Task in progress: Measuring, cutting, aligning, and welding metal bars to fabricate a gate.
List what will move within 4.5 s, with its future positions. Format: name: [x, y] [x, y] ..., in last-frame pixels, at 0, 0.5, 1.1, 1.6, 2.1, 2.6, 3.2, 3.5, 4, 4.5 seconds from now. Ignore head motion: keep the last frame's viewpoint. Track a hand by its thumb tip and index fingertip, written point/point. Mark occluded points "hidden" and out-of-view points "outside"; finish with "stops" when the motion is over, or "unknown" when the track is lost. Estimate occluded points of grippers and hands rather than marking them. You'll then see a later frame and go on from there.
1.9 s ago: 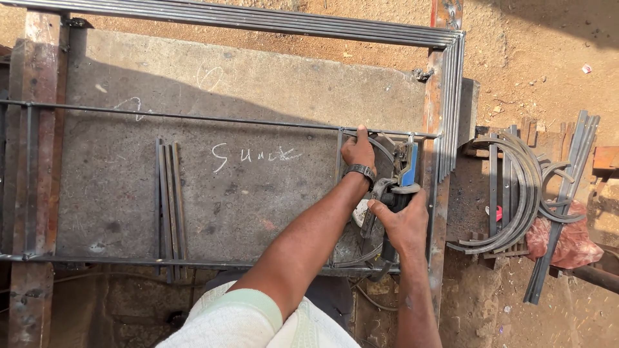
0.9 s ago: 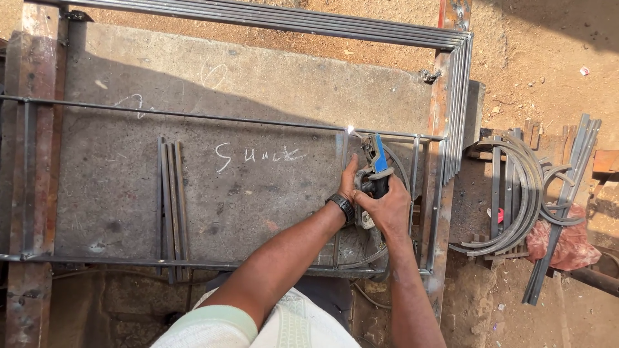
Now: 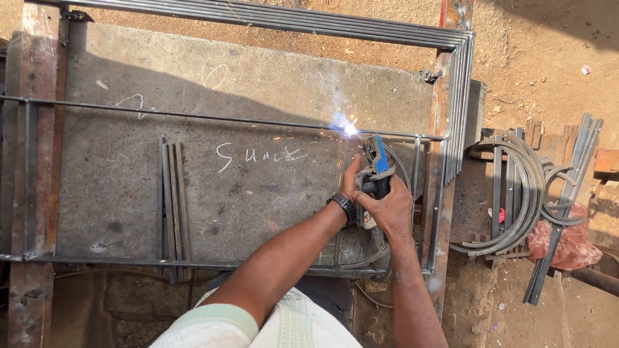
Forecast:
blue and black welding electrode holder: [378, 170] [396, 178] [418, 339] outside [363, 340] outside outside outside [354, 331] [351, 327]
left hand: [357, 153]/[387, 159] [360, 153]/[387, 160] [368, 253]/[376, 236] [350, 271]/[359, 256] [310, 262]/[310, 250] [352, 270]/[358, 249] [351, 272]/[353, 253] [361, 276]/[362, 251] [372, 270]/[376, 241] [375, 246]/[379, 234]
right hand: [358, 193]/[378, 177] [368, 198]/[392, 184] [383, 344]/[406, 338] outside outside/[359, 344] outside outside outside outside/[350, 336] outside/[347, 333]

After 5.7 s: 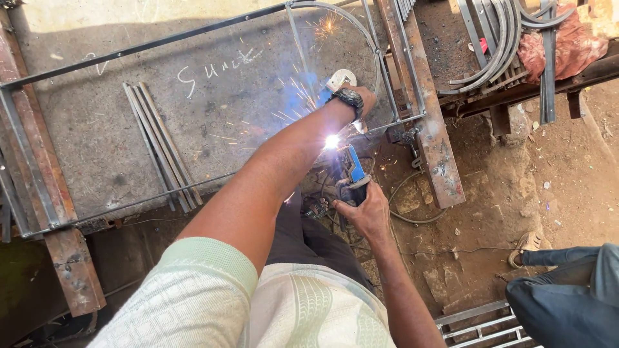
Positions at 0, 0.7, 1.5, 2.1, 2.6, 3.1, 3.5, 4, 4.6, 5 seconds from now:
blue and black welding electrode holder: [354, 176] [494, 184] hidden hidden hidden hidden hidden hidden hidden hidden
small curved metal bar: hidden hidden hidden outside outside [438, 132] [388, 226] [401, 243] [393, 228] [390, 261]
short straight metal bar: [149, 147] [149, 147] [149, 147] [149, 147] [149, 147] [149, 147] [149, 147] [163, 145] [155, 146] [216, 83]
left hand: [364, 105]/[363, 105] [365, 135]/[353, 112] [367, 132]/[349, 121] [358, 141]/[352, 128] [370, 127]/[355, 117] [336, 170]/[328, 156] [281, 206]/[278, 201] [164, 164]/[153, 162] [158, 144]/[144, 141] [221, 76]/[219, 69]
right hand: [335, 204]/[354, 181] [501, 170]/[502, 168] [481, 121]/[488, 123] [530, 22]/[532, 6] outside [442, 146]/[428, 143] [391, 235]/[382, 230] [412, 238]/[405, 243] [394, 231]/[389, 230] [392, 260]/[390, 260]

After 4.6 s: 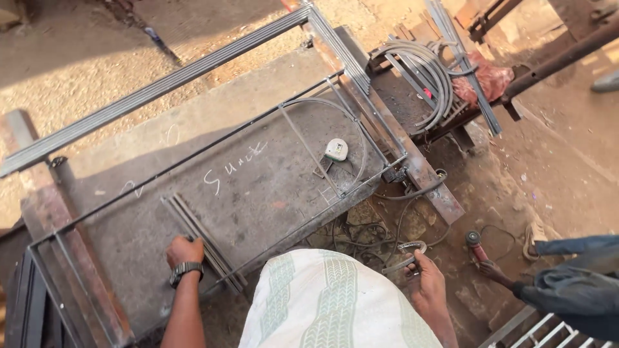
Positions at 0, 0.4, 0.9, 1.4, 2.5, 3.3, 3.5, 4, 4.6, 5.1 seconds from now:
small curved metal bar: [418, 250] [427, 279] [416, 274] [392, 201] [352, 151] [342, 135] stops
short straight metal bar: [193, 242] [243, 176] [349, 110] [343, 118] [340, 122] stops
white tape measure: [336, 150] [336, 150] [336, 150] [336, 150] [336, 150] [336, 150] [336, 150] [336, 146] [348, 150] [362, 176]
left hand: [201, 238]/[188, 240] [250, 170]/[246, 165] [346, 113]/[349, 112] [316, 110]/[315, 104] [317, 129]/[318, 124] [311, 119]/[315, 118] [308, 117]/[314, 117] [312, 120]/[313, 121] stops
right hand: [420, 252]/[415, 252] [427, 278]/[426, 279] [416, 274]/[413, 277] [390, 217]/[387, 214] [352, 148]/[349, 148] [343, 138]/[346, 140] [338, 145]/[345, 138] [351, 155]/[347, 128] [347, 160]/[357, 142] [369, 160]/[366, 160]

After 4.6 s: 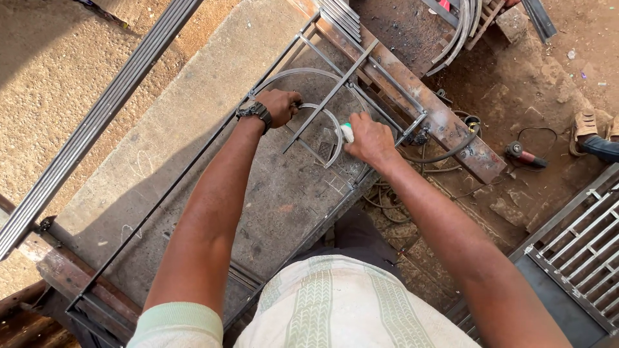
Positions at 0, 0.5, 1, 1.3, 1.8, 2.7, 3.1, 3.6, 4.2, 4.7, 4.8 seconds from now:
white tape measure: [347, 132] [370, 166] [347, 178] [348, 179] [347, 177] [346, 176] [346, 177] [347, 178] [381, 181] [341, 172] [341, 172]
left hand: [294, 108]/[296, 105] [295, 107]/[296, 104] [297, 107]/[296, 107] [297, 108]/[297, 107] [293, 110]/[296, 103] [326, 103]/[320, 98] [325, 103]/[321, 97] [326, 102]/[322, 99] [327, 102]/[322, 105] stops
right hand: [349, 150]/[356, 123] [375, 152]/[372, 148] [339, 154]/[341, 149] [334, 162]/[339, 154] [329, 167]/[341, 156] [329, 165]/[340, 152] [329, 166]/[339, 155] [330, 167]/[340, 152] [379, 153]/[374, 158] [332, 151]/[338, 148] [333, 153]/[338, 152]

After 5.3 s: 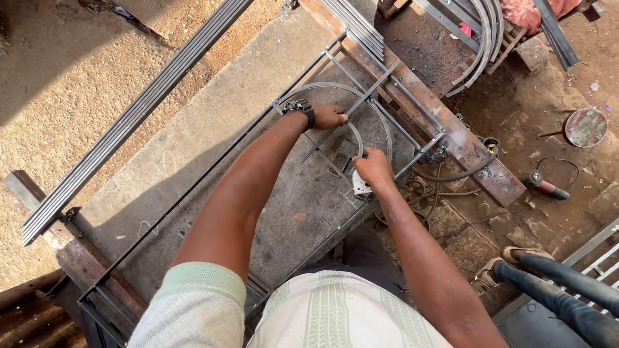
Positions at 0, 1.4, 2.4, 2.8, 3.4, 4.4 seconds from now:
small curved metal bar: [354, 130] [358, 136] [358, 137] [358, 138] [360, 150] [359, 150]
white tape measure: [361, 184] [361, 192] [362, 192] [361, 191] [376, 189] [461, 254]
right hand: [355, 160]/[360, 157] [346, 175]/[352, 166] [345, 171]/[352, 167] [345, 173]/[351, 167] [375, 200]/[375, 175] [426, 255]/[433, 244]

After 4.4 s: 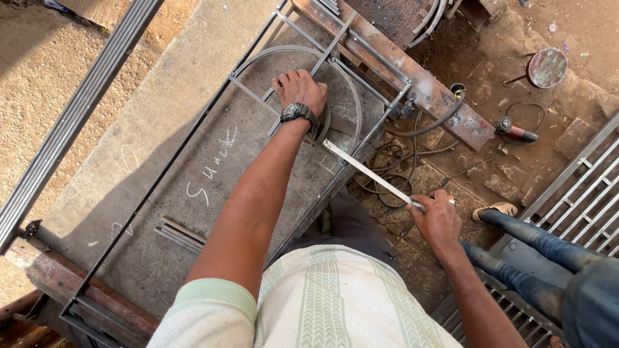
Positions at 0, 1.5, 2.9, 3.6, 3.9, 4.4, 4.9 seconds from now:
white tape measure: [440, 204] [348, 170] [336, 153] [319, 192] [306, 171] hidden hidden
right hand: [407, 210]/[413, 199] [325, 176]/[331, 166] [316, 158]/[322, 149] [310, 203]/[307, 185] [287, 189]/[284, 173] [317, 143]/[330, 129] [317, 143]/[325, 132]

